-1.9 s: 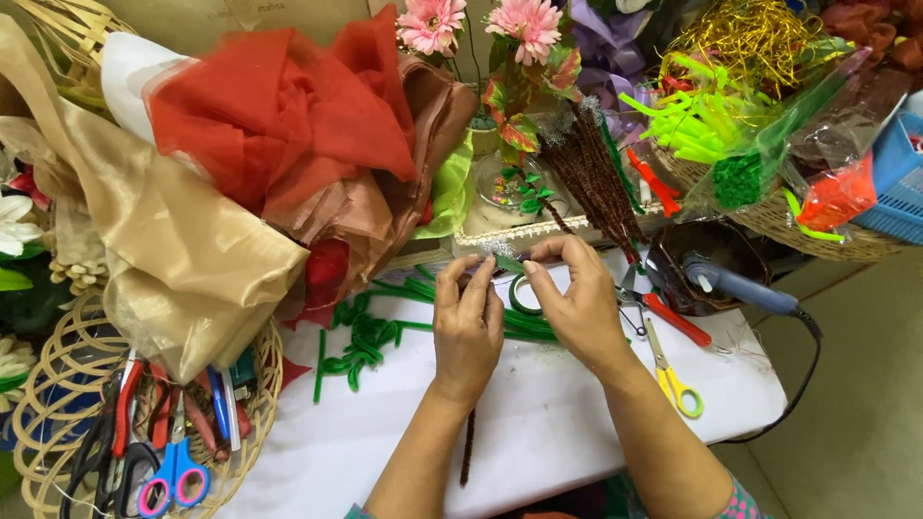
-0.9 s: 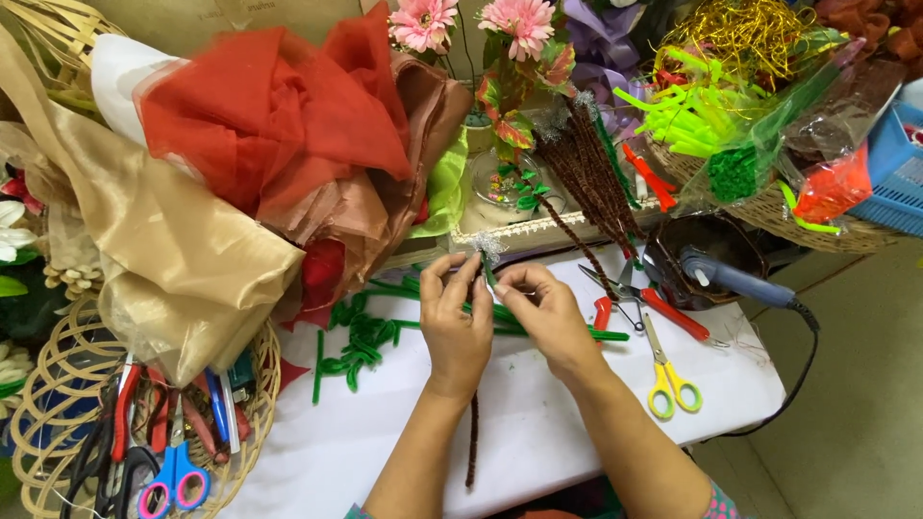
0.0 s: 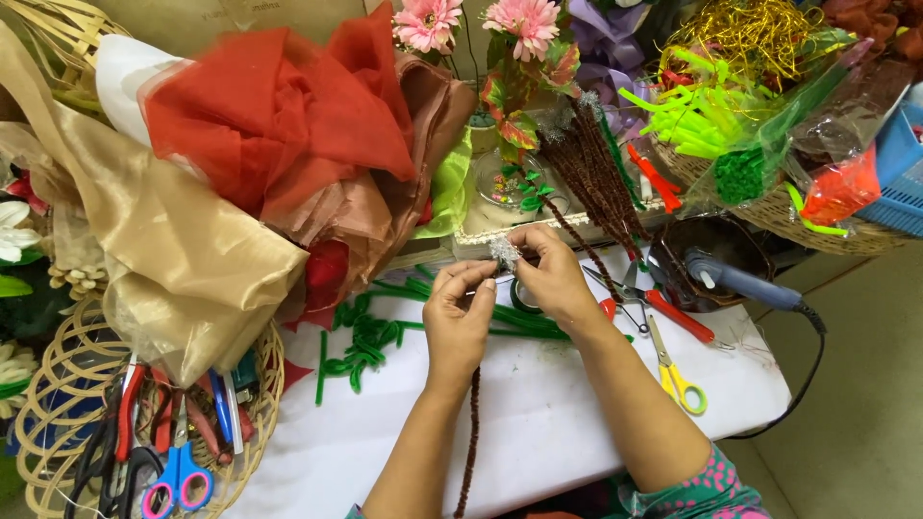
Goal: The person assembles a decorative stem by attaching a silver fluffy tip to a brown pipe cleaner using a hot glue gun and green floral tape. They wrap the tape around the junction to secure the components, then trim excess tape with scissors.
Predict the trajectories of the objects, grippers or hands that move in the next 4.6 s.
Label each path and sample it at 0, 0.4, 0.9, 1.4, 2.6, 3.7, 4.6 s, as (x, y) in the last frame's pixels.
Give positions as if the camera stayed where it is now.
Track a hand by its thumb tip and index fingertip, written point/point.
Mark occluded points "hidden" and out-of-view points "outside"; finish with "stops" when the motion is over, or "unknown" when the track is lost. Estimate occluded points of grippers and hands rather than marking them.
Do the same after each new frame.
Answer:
brown pipe cleaner with silver tip: (476, 386) (476, 392) (465, 388) (468, 396) (473, 397) (453, 438) (468, 404)
left hand: (490, 284)/(493, 265) (505, 292)/(507, 277) (513, 296)/(514, 283) (518, 304)/(515, 288) (494, 292)/(494, 284) (487, 282)/(496, 274) (498, 286)/(506, 272)
right hand: (513, 263)/(507, 252) (503, 257)/(501, 251) (500, 274)/(503, 266) (504, 275)/(502, 268) (507, 267)/(499, 262) (506, 274)/(488, 257) (512, 249)/(503, 251)

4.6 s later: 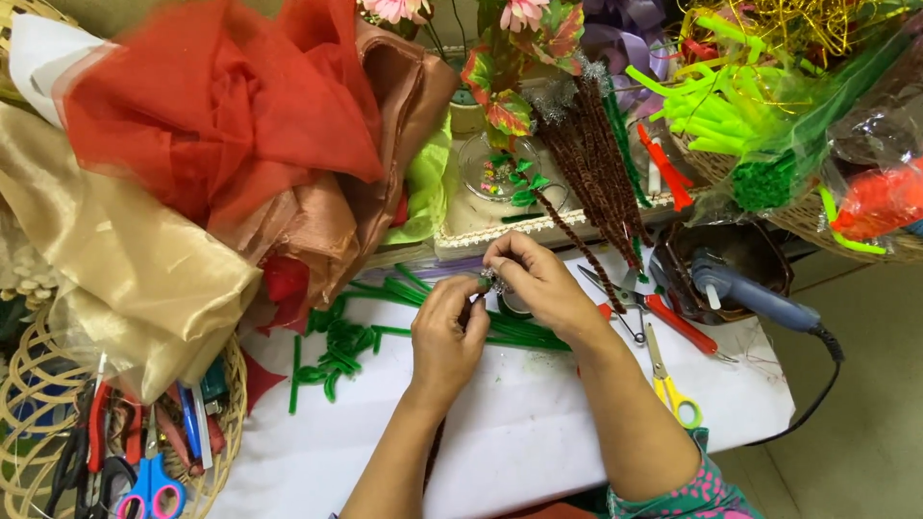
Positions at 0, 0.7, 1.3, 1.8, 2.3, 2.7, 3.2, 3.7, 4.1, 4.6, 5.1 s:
brown pipe cleaner with silver tip: (438, 432) (449, 394) (451, 393) (451, 410) (448, 391) (442, 386) (440, 391) (455, 394) (452, 416) (439, 434) (454, 400)
strip of green floral tape: (483, 281) (471, 276) (474, 274) (473, 270) (463, 273) (461, 270) (488, 284) (484, 286) (475, 280) (484, 284) (484, 287)
left hand: (477, 301)/(485, 286) (465, 296)/(470, 275) (466, 295)/(470, 280) (455, 288)/(468, 277) (445, 287)/(448, 269) (452, 286)/(450, 269) (477, 300)/(480, 282) (478, 300)/(469, 273) (476, 303)/(466, 269) (476, 310)/(462, 272) (478, 302)/(472, 284)
right hand: (494, 259)/(484, 260) (485, 282)/(472, 252) (498, 261)/(502, 251) (474, 279)/(489, 265) (478, 272)/(480, 270) (476, 271)/(474, 267) (481, 292)/(468, 265) (476, 267)/(469, 258) (475, 291)/(470, 256) (492, 293)/(479, 281) (487, 281)/(481, 279)

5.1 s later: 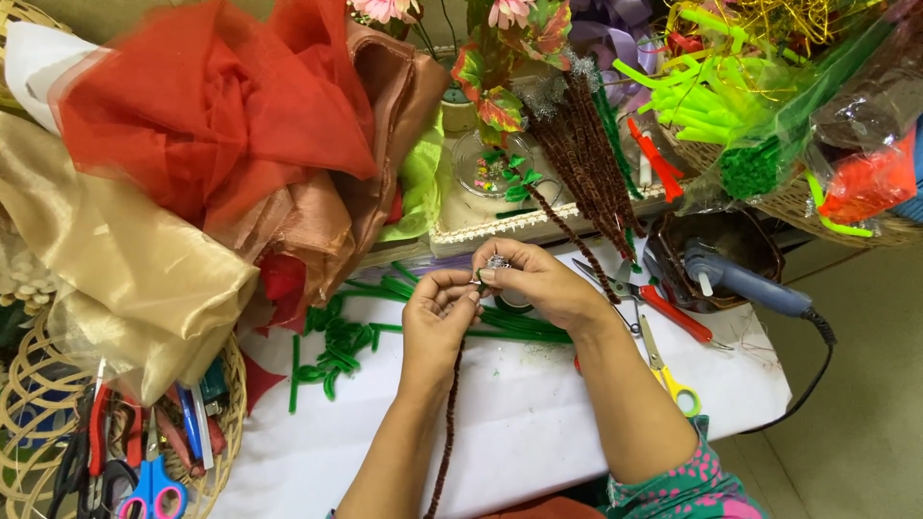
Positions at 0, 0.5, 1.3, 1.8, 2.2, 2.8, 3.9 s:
blue hot glue gun: (744, 283) (744, 283) (744, 283) (744, 283) (744, 283) (722, 278) (572, 364)
strip of green floral tape: (480, 280) (479, 279) (470, 277) (467, 278) (460, 278) (469, 280) (505, 301)
left hand: (475, 295)/(468, 277) (475, 295)/(475, 282) (467, 292)/(465, 278) (466, 293)/(460, 281) (461, 291)/(452, 278) (469, 294)/(464, 283) (500, 314)/(498, 300)
right hand: (483, 273)/(477, 272) (484, 266)/(469, 265) (488, 249)/(465, 248) (478, 255)/(462, 243) (658, 310)/(645, 296) (705, 310)/(723, 263) (564, 409)/(584, 375)

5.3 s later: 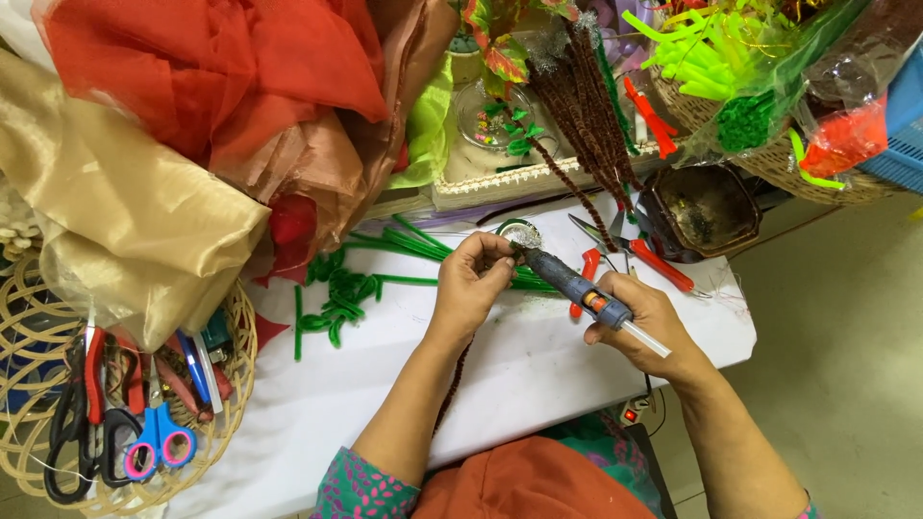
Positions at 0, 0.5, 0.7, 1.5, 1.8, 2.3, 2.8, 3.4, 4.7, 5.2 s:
brown pipe cleaner with silver tip: (461, 358) (463, 357) (464, 357) (469, 335) (467, 335) (470, 337) (467, 333) (470, 334) (457, 332) (459, 335)
blue hot glue gun: (580, 290) (580, 293) (583, 295) (743, 235) (724, 229) (738, 234) stops
yellow-handled scissors: (629, 265) (629, 265) (629, 265) (629, 265) (629, 265) (629, 265) (629, 265) (629, 265) (650, 335) (656, 343)
strip of green floral tape: (518, 251) (516, 251) (515, 251) (499, 237) (495, 236) (498, 237) (488, 231) (493, 232) (469, 226) (470, 228)
left hand: (510, 262)/(510, 248) (506, 262)/(506, 249) (508, 262)/(508, 248) (494, 251)/(493, 240) (489, 250)/(488, 238) (494, 251)/(492, 238) (486, 245)/(485, 232) (483, 243)/(490, 228) (463, 236)/(464, 226) (466, 241)/(466, 228)
right hand: (570, 335)/(594, 311) (573, 338)/(595, 314) (579, 343)/(594, 321) (742, 260)/(745, 226) (718, 248)/(732, 209) (584, 263)/(580, 242) (502, 222)/(507, 206) (517, 211)/(513, 201) (636, 310)/(659, 303) (654, 349)/(662, 334)

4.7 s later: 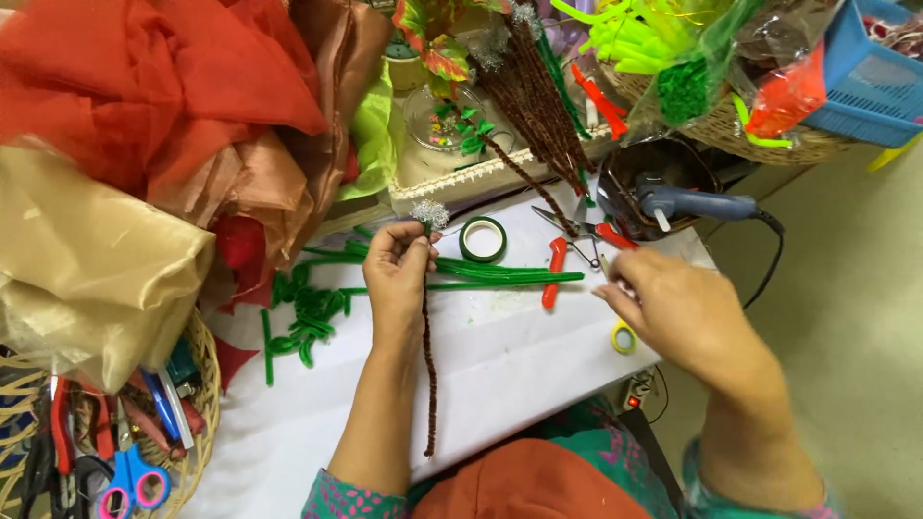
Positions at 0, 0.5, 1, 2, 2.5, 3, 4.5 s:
yellow-handled scissors: (619, 317) (629, 324) (472, 258) (475, 256) (487, 256) (477, 256) (484, 248)
right hand: (600, 294)/(623, 284) (624, 332)/(633, 315) (483, 278)/(478, 262) (477, 272)/(476, 254) (490, 270)/(488, 254) (480, 269)/(472, 254) (484, 259)/(482, 245)

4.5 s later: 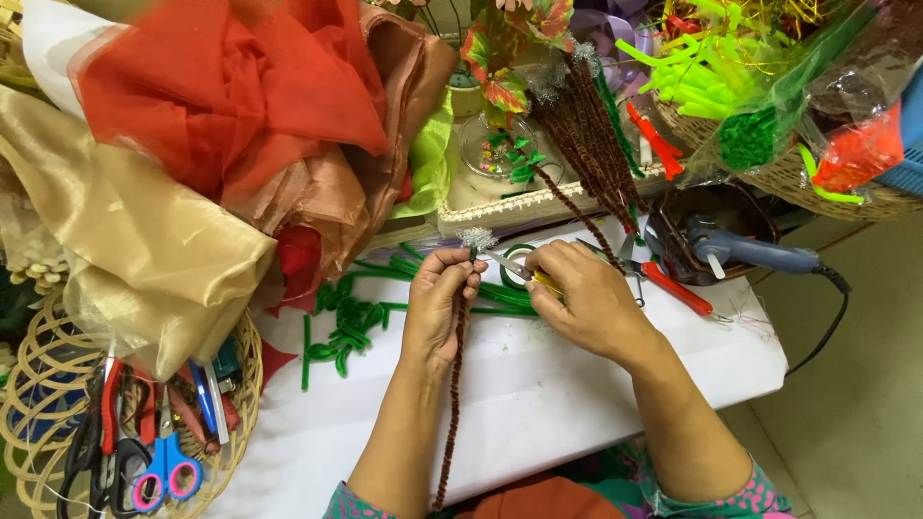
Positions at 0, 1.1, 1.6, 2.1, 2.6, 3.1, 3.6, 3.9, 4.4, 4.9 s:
brown pipe cleaner with silver tip: (456, 372) (457, 372) (455, 373) (458, 371) (463, 367) (459, 374) (451, 374) (458, 369) (443, 370) (438, 366)
yellow-handled scissors: (531, 275) (540, 260) (557, 265) (544, 279) (510, 271) (522, 275) (525, 270) (534, 269) (528, 261) (543, 263)
right hand: (530, 287)/(529, 272) (548, 266)/(539, 259) (565, 276)/(557, 261) (549, 284)/(534, 274) (511, 284)/(506, 266) (522, 283)/(514, 264) (526, 279)/(514, 262) (536, 278)/(522, 260) (530, 269)/(518, 251) (547, 272)/(533, 256)

